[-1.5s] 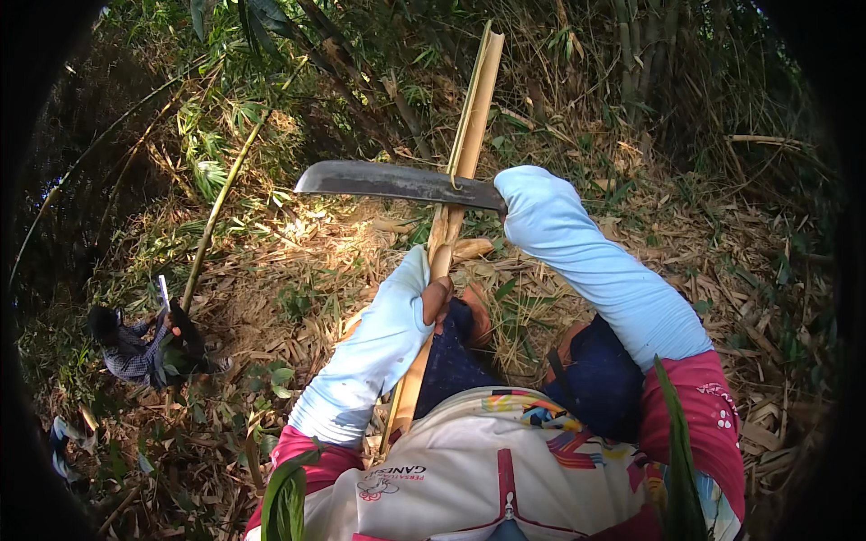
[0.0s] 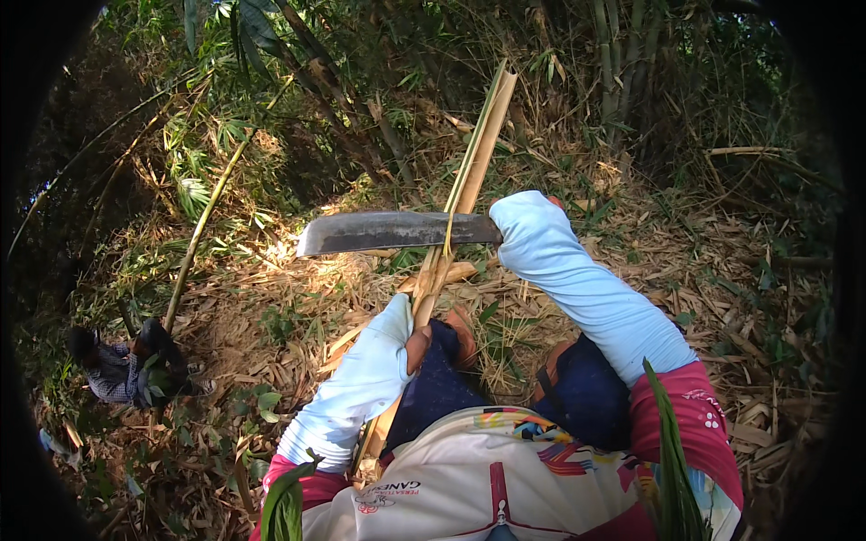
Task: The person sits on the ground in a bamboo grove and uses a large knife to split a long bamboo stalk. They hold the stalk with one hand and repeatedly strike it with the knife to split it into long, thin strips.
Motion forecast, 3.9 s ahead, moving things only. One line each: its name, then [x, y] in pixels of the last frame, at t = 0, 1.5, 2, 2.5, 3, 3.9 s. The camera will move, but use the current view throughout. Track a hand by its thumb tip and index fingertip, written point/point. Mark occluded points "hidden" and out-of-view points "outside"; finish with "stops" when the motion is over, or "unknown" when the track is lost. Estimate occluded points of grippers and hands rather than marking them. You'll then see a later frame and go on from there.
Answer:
large knife with wooden handle: [426, 229] [412, 299] [458, 196] [540, 172] [400, 298] [407, 287]
split bamboo piece: [436, 266] [414, 295] [424, 318] [387, 309] [402, 277] [409, 282]
left hand: [426, 330]/[418, 314] [417, 343]/[416, 327] [416, 380]/[412, 368] [399, 352]/[400, 334] [418, 326]/[419, 310] [434, 353]/[421, 320]
right hand: [510, 237]/[505, 231] [485, 297]/[477, 291] [528, 223]/[524, 213] [546, 185]/[555, 169] [479, 299]/[474, 290] [485, 283]/[482, 279]

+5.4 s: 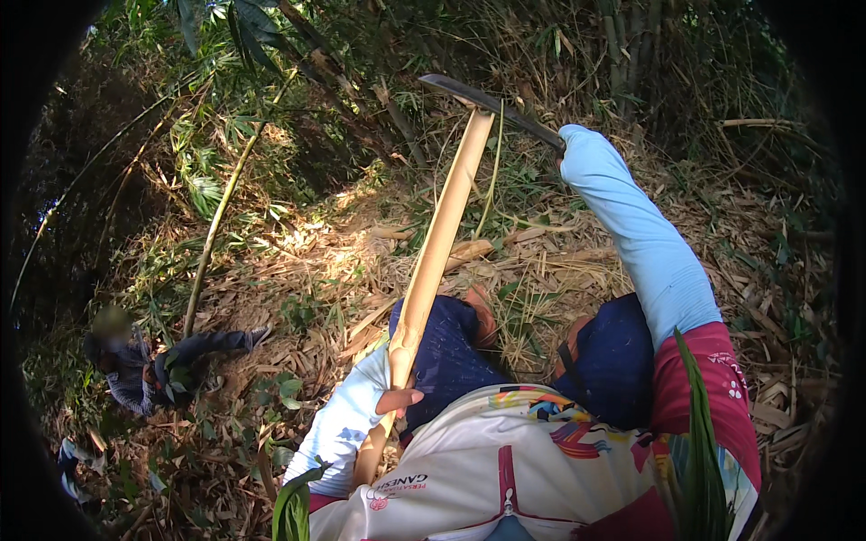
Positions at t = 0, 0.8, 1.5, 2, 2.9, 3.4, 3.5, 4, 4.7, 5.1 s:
large knife with wooden handle: [507, 112] [416, 271] [421, 243] [425, 268] [458, 193] [597, 113] [575, 94] [421, 246] [413, 301] [426, 216]
split bamboo piece: [417, 304] [425, 251] [429, 271] [428, 271] [411, 299] [407, 302] [402, 294] [404, 267] [412, 265] [419, 272]
left hand: [418, 400]/[415, 361] [447, 308]/[440, 278] [450, 339]/[432, 303] [447, 344]/[432, 307] [421, 391]/[411, 358] [411, 404]/[406, 374] [410, 394]/[409, 362] [416, 338]/[420, 312] [438, 331]/[430, 326] [441, 340]/[430, 322]
right hand: [562, 161]/[565, 147] [495, 264]/[484, 257] [498, 246]/[493, 236] [506, 253]/[497, 248] [537, 203]/[529, 196] [613, 154]/[619, 146] [589, 143]/[598, 133] [502, 254]/[495, 240] [486, 285]/[484, 278] [513, 235]/[510, 224]

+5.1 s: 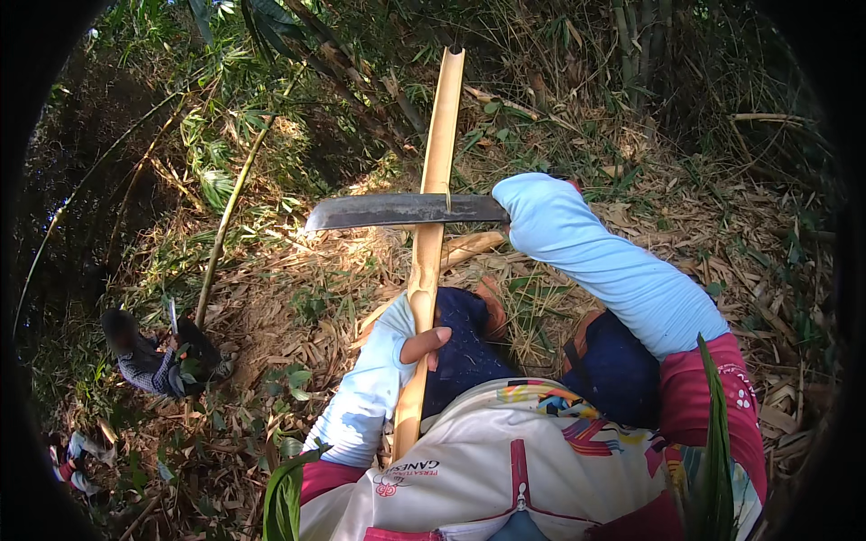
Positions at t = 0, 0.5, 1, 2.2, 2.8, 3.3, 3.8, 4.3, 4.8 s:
large knife with wooden handle: [433, 208] [472, 134] [620, 98] [504, 102] [619, 55] [659, 60] [576, 113] [565, 122] [552, 131]
split bamboo piece: [425, 264] [425, 276] [397, 262] [454, 236] [409, 242] [356, 254] [367, 269] [340, 250] [320, 266]
left hand: [446, 332]/[436, 315] [437, 358]/[431, 323] [416, 337]/[413, 307] [455, 291]/[435, 244] [416, 276]/[404, 249] [337, 249]/[355, 237] [324, 248]/[346, 237] [306, 244]/[315, 230] [279, 273]/[294, 256]
right hand: [521, 227]/[518, 216] [551, 171]/[547, 158] [639, 147]/[647, 137] [491, 196]/[496, 184] [582, 104]/[583, 95] [633, 102]/[635, 100] [575, 151]/[578, 119] [568, 160]/[569, 120] [554, 163]/[554, 124]

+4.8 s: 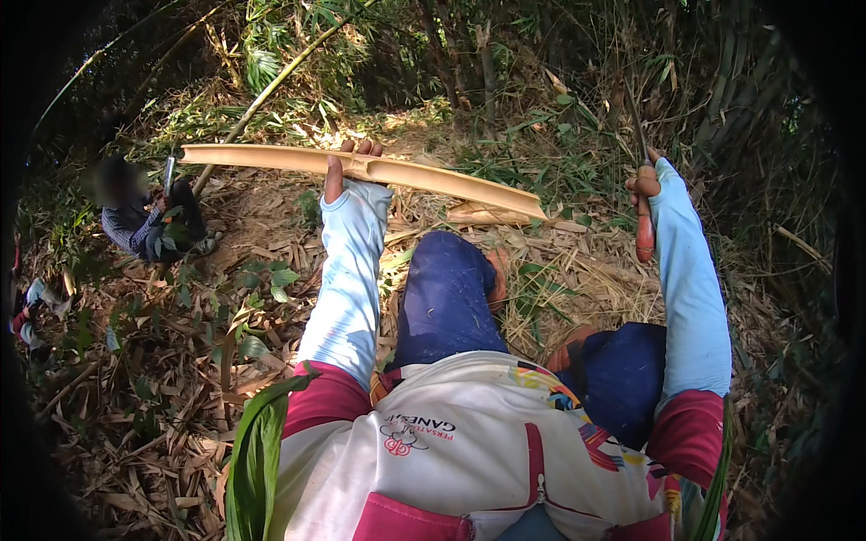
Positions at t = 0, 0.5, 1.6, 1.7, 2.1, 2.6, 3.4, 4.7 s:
large knife with wooden handle: [643, 149] [622, 160] hidden hidden [644, 187] [635, 248] [591, 248] [602, 223]
split bamboo piece: [368, 168] [377, 187] [436, 105] [446, 100] [467, 111] [466, 126] [443, 130] [457, 141]
left hand: [323, 158]/[344, 147] [324, 153]/[342, 159] [371, 83]/[425, 88] [377, 78]/[433, 84] [399, 81]/[452, 88] [343, 89]/[379, 85] [369, 79]/[392, 101] [354, 120]/[356, 126]
right hand: [633, 177]/[644, 144] [617, 192]/[624, 154] unknown

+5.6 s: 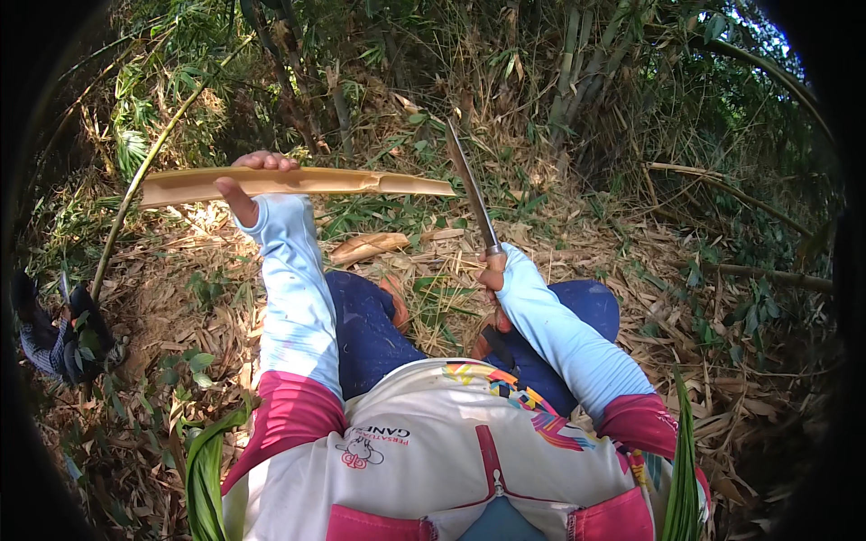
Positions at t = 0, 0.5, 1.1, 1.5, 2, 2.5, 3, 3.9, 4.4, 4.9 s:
large knife with wooden handle: [480, 211] [681, 175] [490, 199] [480, 198] [762, 133] [537, 187] [523, 232] [745, 106] [490, 210] [511, 227]
split bamboo piece: [309, 180] [292, 160] [312, 154] [323, 169] [329, 142] [317, 171] [330, 166] [302, 169] [319, 167] [326, 160]
left hand: [212, 190]/[250, 165] [237, 120]/[263, 145] [196, 140]/[225, 143] [205, 155]/[243, 146] [254, 104]/[281, 133] [220, 144]/[240, 164] [202, 166]/[224, 161] [251, 109]/[252, 136] [259, 123]/[260, 139] [211, 133]/[230, 128]
right hand: [476, 273]/[483, 257] [561, 182]/[564, 158] [487, 254]/[485, 241] [472, 261]/[482, 248] [684, 127]/[678, 106] [512, 243]/[517, 229] [497, 294]/[506, 279] [722, 119]/[706, 92] [475, 272]/[485, 256] [491, 287]/[501, 272]

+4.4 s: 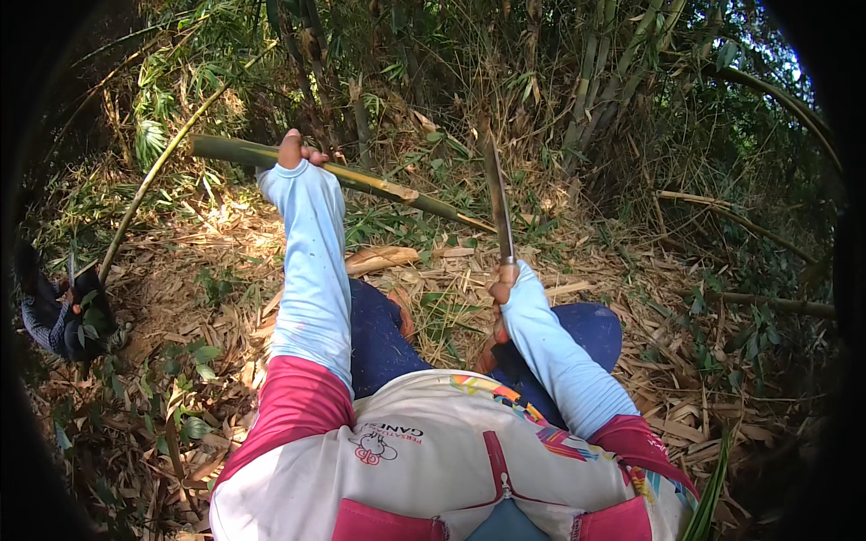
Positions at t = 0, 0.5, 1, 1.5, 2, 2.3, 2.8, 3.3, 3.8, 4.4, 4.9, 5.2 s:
large knife with wooden handle: [503, 230] [523, 247] [809, 133] [496, 224] [518, 264] [512, 270] [710, 108] [493, 245] [541, 209] [572, 148] [559, 155] [542, 157]
split bamboo piece: [345, 176] [353, 169] [340, 146] [334, 132] [337, 145] [318, 169] [328, 155] [313, 121] [356, 160] [434, 221] [507, 234] [489, 242]
left hand: [292, 127]/[292, 142] [245, 131]/[263, 129] [232, 115]/[265, 120] [209, 119]/[244, 122] [194, 146]/[226, 116] [235, 120]/[255, 125] [259, 98]/[278, 118] [214, 87]/[244, 101] [221, 175]/[248, 174] [343, 253]/[374, 258] [460, 261]/[451, 248] [485, 221]/[481, 202]
right hand: [486, 288]/[496, 274] [499, 304]/[510, 290] [800, 187]/[789, 108] [499, 290]/[505, 275] [500, 316]/[508, 307] [493, 322]/[500, 307] [627, 140]/[636, 107] [499, 299]/[504, 284] [504, 244]/[518, 236] [519, 178]/[534, 171] [514, 197]/[536, 184] [499, 206]/[521, 189]

